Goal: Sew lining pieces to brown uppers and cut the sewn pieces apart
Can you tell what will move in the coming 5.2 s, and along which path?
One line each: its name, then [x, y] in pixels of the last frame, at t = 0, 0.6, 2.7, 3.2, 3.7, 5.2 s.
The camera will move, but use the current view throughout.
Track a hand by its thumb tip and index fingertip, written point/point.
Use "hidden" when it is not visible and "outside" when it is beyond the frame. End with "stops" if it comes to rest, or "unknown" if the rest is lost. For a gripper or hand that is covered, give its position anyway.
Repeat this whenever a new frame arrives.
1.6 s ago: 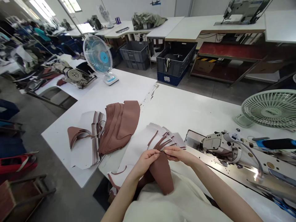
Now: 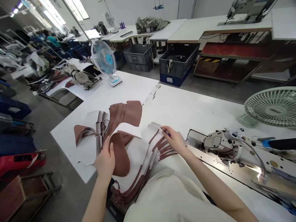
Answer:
brown upper with white lining: [121, 150] [137, 144] hidden hidden hidden hidden
purple thread snips: [166, 131] [235, 185] hidden hidden hidden hidden
fanned batch of lined brown uppers: [143, 160] [150, 157] [102, 122] [123, 124] [103, 123] outside
stack of brown uppers: [126, 116] [126, 116] [123, 112] [142, 112] [134, 111] [134, 111]
bundle of white and brown lining pieces: [90, 136] [90, 136] [90, 136] [90, 136] [89, 140] [97, 156]
brown and white tie strip: [99, 134] [99, 134] [99, 134] [99, 134] [99, 134] [99, 161]
left hand: [116, 146]/[114, 138] [144, 164]/[146, 151] [109, 125]/[105, 125] [133, 124]/[130, 122] [94, 135]/[99, 134] [102, 161]/[104, 164]
right hand: [163, 132]/[161, 129] [231, 186]/[234, 179] unknown

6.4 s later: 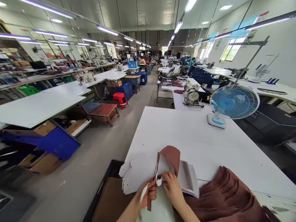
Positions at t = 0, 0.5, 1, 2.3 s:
brown and white tie strip: [154, 182] [156, 174] [161, 170] [160, 174]
left hand: [156, 180]/[154, 185] [155, 176]/[154, 178] [148, 180]/[148, 186] [157, 178]/[159, 181]
right hand: [167, 181]/[161, 172] [162, 175]/[165, 179] unknown

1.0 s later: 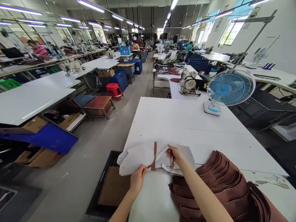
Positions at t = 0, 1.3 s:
left hand: [146, 169]/[145, 173] [154, 166]/[156, 169]

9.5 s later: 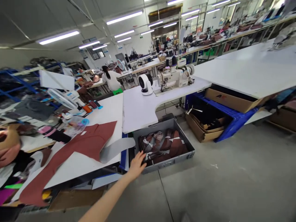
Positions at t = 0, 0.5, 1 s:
left hand: [144, 164]/[146, 155] [154, 116]/[150, 114] [155, 112]/[150, 111]

